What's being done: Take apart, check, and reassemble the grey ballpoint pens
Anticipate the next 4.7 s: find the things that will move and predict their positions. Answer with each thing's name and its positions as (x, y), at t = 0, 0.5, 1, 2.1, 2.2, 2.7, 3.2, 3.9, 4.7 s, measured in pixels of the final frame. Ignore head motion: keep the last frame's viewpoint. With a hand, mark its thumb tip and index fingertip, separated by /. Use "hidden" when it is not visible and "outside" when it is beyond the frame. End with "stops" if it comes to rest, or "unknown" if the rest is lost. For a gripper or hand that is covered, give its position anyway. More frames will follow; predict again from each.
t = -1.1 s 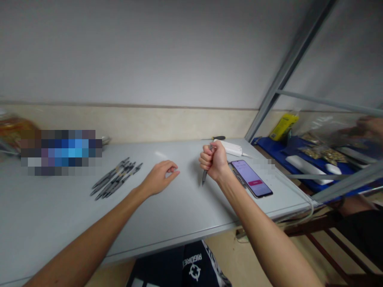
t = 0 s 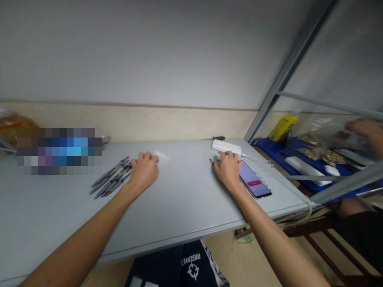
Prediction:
grey ballpoint pen: (124, 179) (123, 178) (123, 177) (178, 169) (182, 164) (182, 168) (184, 180) (181, 167) (182, 165)
left hand: (155, 165)/(157, 162) (151, 165)/(153, 162) (146, 167)/(151, 162) (177, 169)/(176, 170) (173, 166)/(175, 165) (178, 165)/(178, 169) (181, 172)/(178, 178) (180, 170)/(179, 169) (173, 164)/(175, 163)
right hand: (216, 161)/(218, 154) (215, 162)/(218, 159) (216, 162)/(216, 162) (189, 169)/(189, 169) (194, 165)/(194, 165) (188, 171)/(190, 171) (184, 188)/(191, 194) (182, 169)/(185, 169) (186, 169)/(186, 166)

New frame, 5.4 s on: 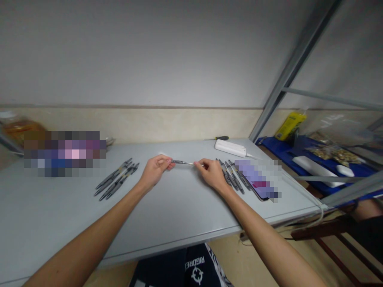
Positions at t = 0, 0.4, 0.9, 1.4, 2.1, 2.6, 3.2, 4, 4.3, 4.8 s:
grey ballpoint pen: (187, 163) (188, 161) (188, 160) (188, 159) (184, 159) (183, 157) (184, 158) (183, 159) (185, 159) (189, 160)
left hand: (174, 160)/(172, 161) (172, 159)/(171, 160) (171, 159)/(170, 160) (171, 158)/(171, 160) (164, 154)/(161, 169) (162, 153)/(160, 168) (164, 153)/(161, 168) (164, 154)/(163, 168) (165, 154)/(165, 167) (174, 161)/(172, 163)
right hand: (195, 162)/(196, 167) (197, 160)/(197, 165) (195, 163)/(196, 158) (197, 162)/(196, 159) (201, 160)/(200, 156) (208, 156)/(208, 153) (207, 157)/(206, 153) (206, 157)/(205, 154) (202, 160)/(201, 156) (199, 160)/(200, 160)

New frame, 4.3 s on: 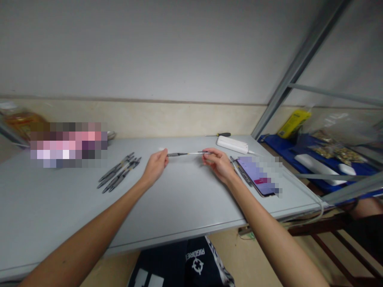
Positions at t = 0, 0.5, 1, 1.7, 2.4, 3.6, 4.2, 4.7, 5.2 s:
grey ballpoint pen: (187, 154) (191, 155) (192, 159) (192, 158) (190, 156) (191, 161) (191, 161) (192, 163) (190, 164)
left hand: (167, 149)/(167, 162) (176, 156)/(174, 158) (178, 159)/(173, 158) (176, 155)/(172, 156) (175, 155)/(171, 156) (175, 157)/(171, 158) (177, 158)/(172, 158) (180, 163)/(179, 167) (178, 162)/(177, 170)
right hand: (204, 156)/(204, 151) (201, 156)/(202, 156) (202, 153)/(205, 171) (203, 152)/(206, 167) (198, 159)/(198, 154) (200, 156)/(201, 165) (200, 156)/(199, 168) (195, 162)/(195, 162) (193, 165)/(192, 164)

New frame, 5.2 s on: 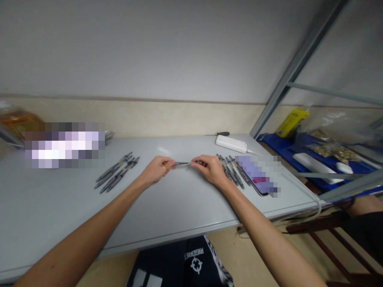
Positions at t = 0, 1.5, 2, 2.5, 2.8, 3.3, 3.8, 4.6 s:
grey ballpoint pen: (189, 163) (196, 158) (213, 156) (213, 158) (214, 157) (214, 157) (214, 160) (205, 164)
left hand: (176, 161)/(175, 169) (184, 168)/(184, 168) (178, 163)/(179, 165) (176, 163)/(177, 166) stops
right hand: (191, 165)/(190, 163) (203, 148)/(202, 154) (222, 126)/(220, 143) (217, 131)/(219, 145) (221, 130)/(221, 145) (220, 131)/(221, 144) (216, 137)/(219, 148) (201, 146)/(197, 145)

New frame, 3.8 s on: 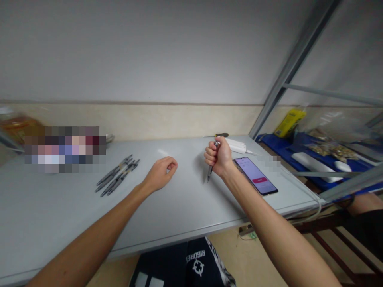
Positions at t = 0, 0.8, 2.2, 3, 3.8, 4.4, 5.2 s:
grey ballpoint pen: (213, 161) (205, 165) (221, 168) (221, 170) stops
grey ballpoint pen: (124, 178) (124, 178) (124, 178) (124, 178) (124, 178) (136, 168) (172, 171)
left hand: (176, 166)/(177, 169) (176, 166)/(177, 168) (175, 167)/(177, 170) (175, 167)/(177, 170) (164, 162)/(157, 159) (158, 166)/(160, 162) (184, 171)/(188, 170)
right hand: (214, 138)/(218, 148) (201, 148)/(197, 146) (213, 160)/(217, 151) (214, 160)/(214, 159) (192, 170)/(191, 166) (191, 171)/(189, 168) (187, 173)/(185, 174)

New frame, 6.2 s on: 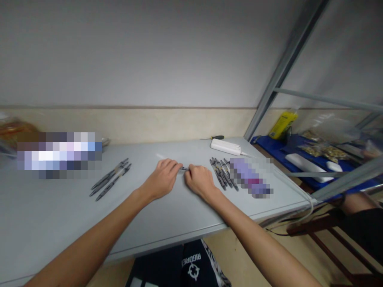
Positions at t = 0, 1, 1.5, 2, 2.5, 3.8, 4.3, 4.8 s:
grey ballpoint pen: (181, 168) (179, 175) (180, 171) (180, 174) (179, 173) (175, 188) (176, 183) (176, 173)
left hand: (176, 174)/(183, 168) (177, 174)/(175, 180) (180, 174)/(179, 173) (177, 175)/(175, 180) (177, 174)/(176, 178) (179, 176)/(174, 182) (176, 171)/(173, 179) (174, 176)/(173, 178)
right hand: (189, 172)/(189, 173) (186, 172)/(187, 175) (182, 172)/(186, 172) stops

